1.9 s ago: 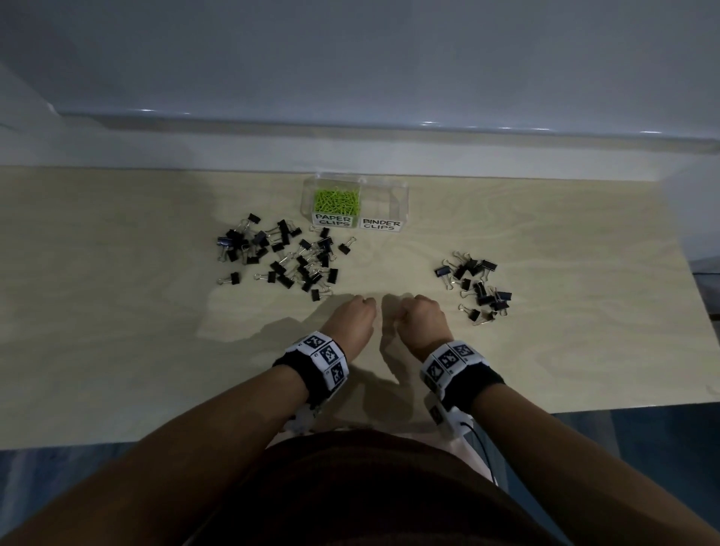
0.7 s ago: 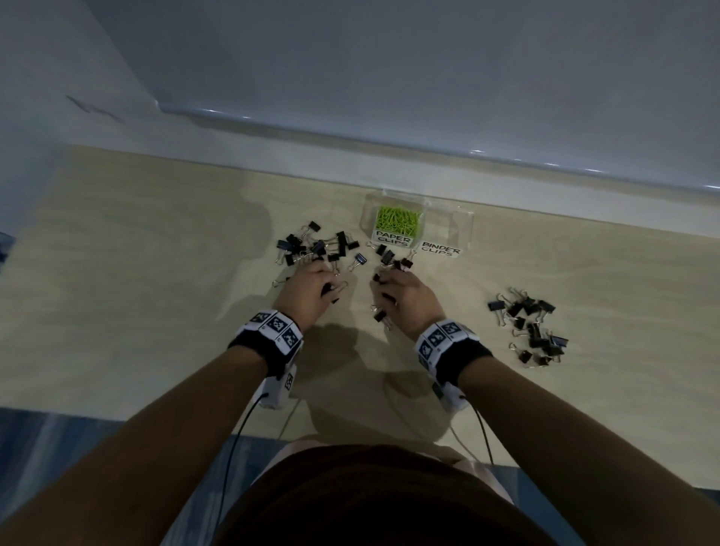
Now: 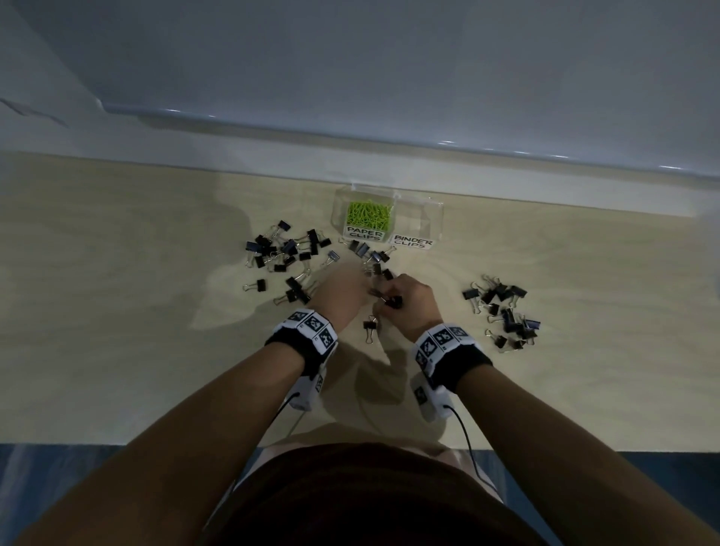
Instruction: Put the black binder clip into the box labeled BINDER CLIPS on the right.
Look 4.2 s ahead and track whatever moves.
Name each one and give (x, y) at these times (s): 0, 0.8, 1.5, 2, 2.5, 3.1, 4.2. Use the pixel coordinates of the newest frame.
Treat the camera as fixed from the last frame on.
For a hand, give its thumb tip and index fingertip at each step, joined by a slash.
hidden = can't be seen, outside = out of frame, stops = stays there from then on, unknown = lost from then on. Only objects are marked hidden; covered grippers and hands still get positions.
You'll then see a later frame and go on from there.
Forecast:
black binder clip: hidden hidden hidden (516, 373) (516, 373) (507, 381) (484, 338)
left hand: (368, 300)/(368, 287) (372, 285)/(373, 290) (340, 205)/(330, 205) (330, 290)/(316, 264) (356, 280)/(358, 253) (312, 342)/(312, 317) (330, 331)/(330, 323)
right hand: (381, 309)/(381, 296) (381, 299)/(383, 297) (485, 296)/(493, 280) (414, 310)/(426, 282) (372, 297)/(362, 269) (485, 371)/(488, 363) (457, 324)/(456, 323)

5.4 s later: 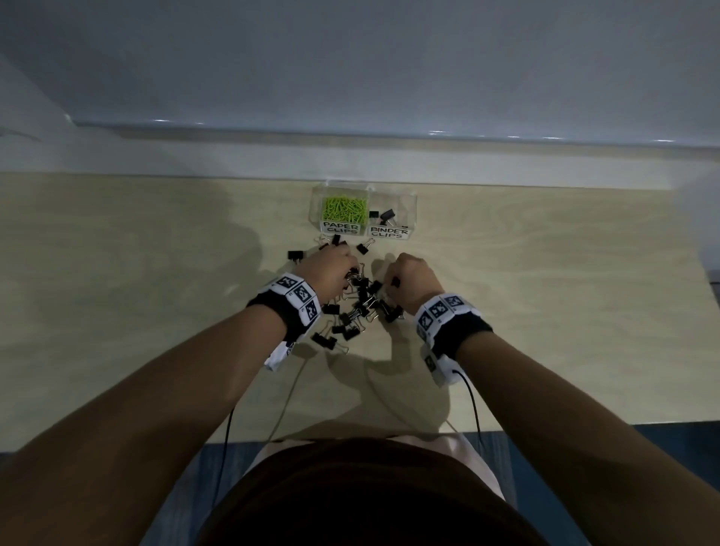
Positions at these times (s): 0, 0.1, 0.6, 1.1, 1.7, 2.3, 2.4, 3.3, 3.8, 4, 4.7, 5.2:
black binder clip: hidden hidden hidden hidden hidden hidden hidden (399, 320) (398, 321) (398, 322) (399, 335) (408, 215)
left hand: (345, 279)/(357, 263) (346, 281)/(355, 264) (367, 310)/(378, 290) (365, 299)/(366, 293) (385, 190)/(387, 186) (335, 355)/(344, 325) (338, 365)/(349, 324) (335, 332)/(336, 321) (349, 308)/(347, 306) (378, 233)/(378, 228) (344, 325)/(356, 306) (339, 316)/(340, 312)
right hand: (392, 282)/(388, 284) (397, 278)/(394, 276) (389, 323)/(385, 299) (393, 308)/(389, 306) (393, 193)/(394, 190) (402, 332)/(376, 306) (400, 333)/(375, 307) (396, 329)/(392, 315) (394, 328)/(391, 322) (393, 332)/(388, 328) (398, 339)/(400, 339) (400, 223)/(401, 212)

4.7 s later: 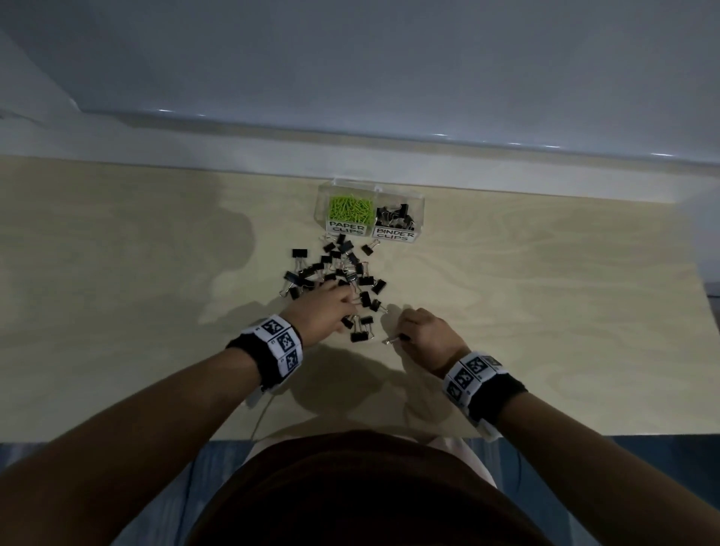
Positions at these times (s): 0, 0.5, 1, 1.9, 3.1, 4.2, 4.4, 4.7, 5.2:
black binder clip: (359, 335) (359, 335) (359, 335) (359, 335) (359, 335) (355, 328) (359, 303) hidden hidden
black binder clip: (367, 321) (367, 321) (367, 321) (367, 321) (367, 321) (394, 323) (407, 310) hidden hidden
black binder clip: (402, 338) (416, 218) hidden hidden hidden hidden hidden hidden hidden
left hand: (347, 326)/(359, 307) (342, 316)/(343, 312) (352, 320)/(350, 305) (353, 313)/(351, 307) (339, 320)/(363, 311) (359, 328)/(355, 321) (369, 304)/(365, 299) (417, 202)/(403, 197) (303, 325)/(303, 295)
right hand: (400, 342)/(402, 342) (408, 226)/(409, 214) (363, 307)/(358, 281) (385, 303)/(385, 301) (398, 331)/(390, 325) (391, 326)/(385, 326) (399, 311)/(398, 316) (417, 216)/(416, 212) (356, 288)/(346, 267)

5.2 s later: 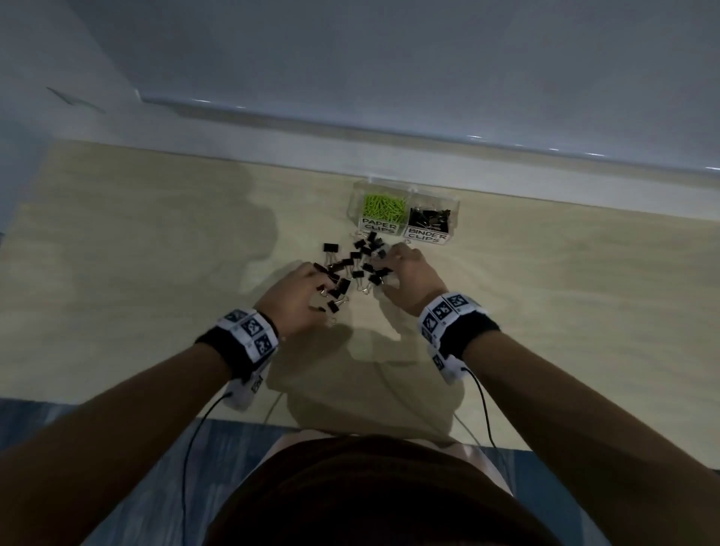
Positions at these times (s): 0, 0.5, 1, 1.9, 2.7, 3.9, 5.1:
left hand: (330, 318)/(331, 289) (352, 304)/(355, 281) (358, 291)/(356, 287) (339, 273)/(337, 239) (347, 290)/(344, 276) (350, 296)/(349, 284) (394, 268)/(394, 261)
right hand: (384, 286)/(375, 265) (382, 295)/(378, 286) (394, 291)/(393, 291) (401, 302)/(405, 293) (435, 211)/(429, 204) (393, 286)/(384, 277) (419, 283)/(414, 288)

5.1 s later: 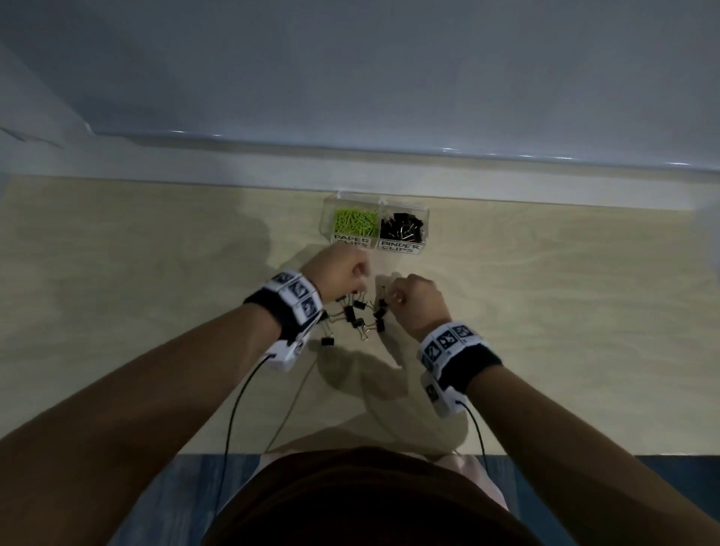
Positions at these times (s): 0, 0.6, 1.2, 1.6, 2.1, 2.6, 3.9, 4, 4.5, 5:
black binder clip: hidden (361, 308) (361, 308) (361, 308) (361, 308) (361, 308) (361, 308) (361, 308) (360, 311) (377, 303)
black binder clip: hidden (351, 288) (351, 288) (351, 288) (351, 288) (351, 288) (351, 288) (351, 288) (351, 288) (322, 286)
black binder clip: (380, 325) (380, 325) (380, 325) (380, 325) (380, 325) (379, 304) (418, 246) (416, 227) hidden hidden
black binder clip: (327, 340) (327, 332) (318, 323) (358, 303) hidden hidden hidden hidden hidden hidden
left hand: (368, 283)/(368, 276) (337, 335)/(344, 323) (334, 349)/(336, 345) (363, 301)/(366, 299) (388, 222)/(387, 210) (322, 285)/(323, 274) (324, 302)/(319, 296) (337, 294)/(333, 290) (409, 231)/(409, 217) (321, 292)/(328, 285)
right hand: (395, 295)/(391, 301) (381, 312)/(373, 319) (378, 320)/(376, 328) (411, 275)/(408, 274) (411, 275)/(405, 269) (375, 312)/(369, 301) (409, 246)/(406, 250) (410, 230)/(410, 226) (357, 314)/(351, 308) (348, 291)/(341, 292)

